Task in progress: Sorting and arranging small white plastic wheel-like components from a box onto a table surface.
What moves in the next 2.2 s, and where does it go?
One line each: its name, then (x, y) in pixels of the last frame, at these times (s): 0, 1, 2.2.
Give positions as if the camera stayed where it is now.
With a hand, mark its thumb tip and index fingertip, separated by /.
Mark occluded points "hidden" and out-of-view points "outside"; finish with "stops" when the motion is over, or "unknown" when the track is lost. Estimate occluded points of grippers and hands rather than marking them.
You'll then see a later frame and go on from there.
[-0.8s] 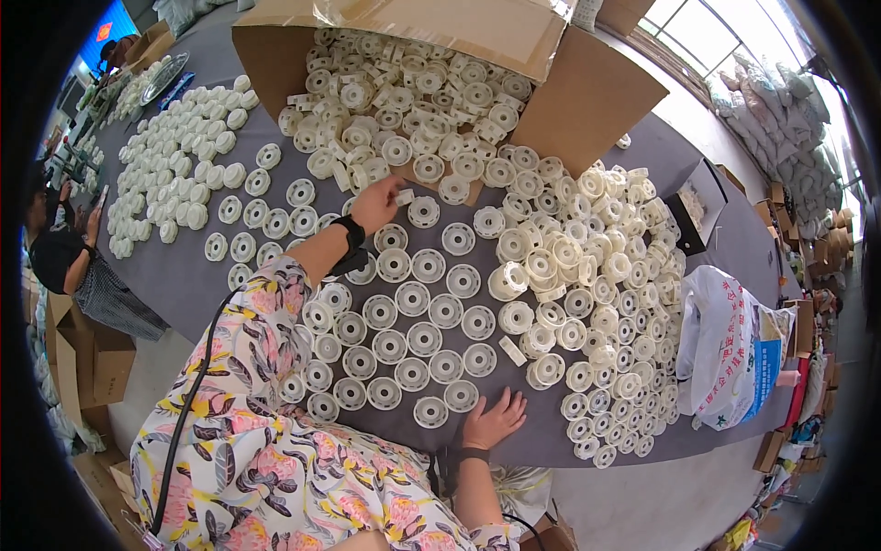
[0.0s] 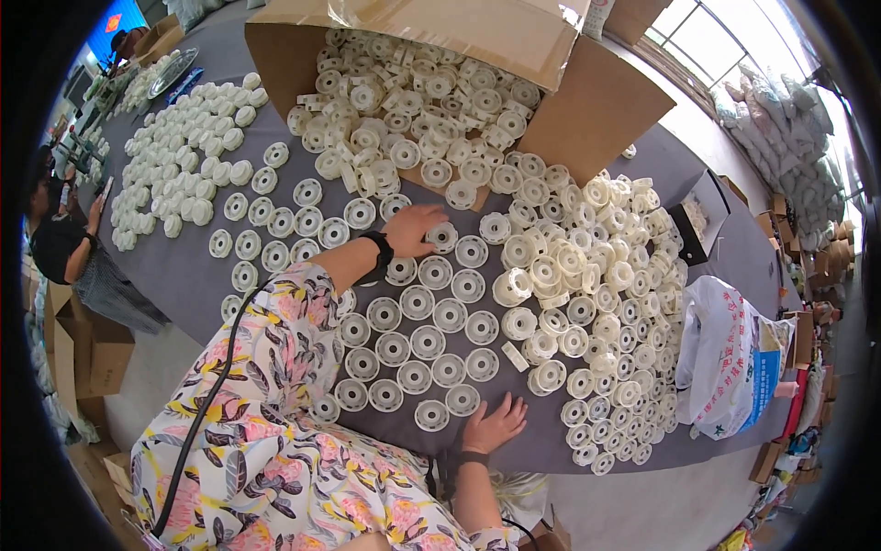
left hand: (428, 249)/(445, 220) (391, 207)/(391, 173) (307, 181)/(304, 166)
right hand: (483, 402)/(510, 393) (486, 403)/(512, 394) (496, 433)/(509, 426)

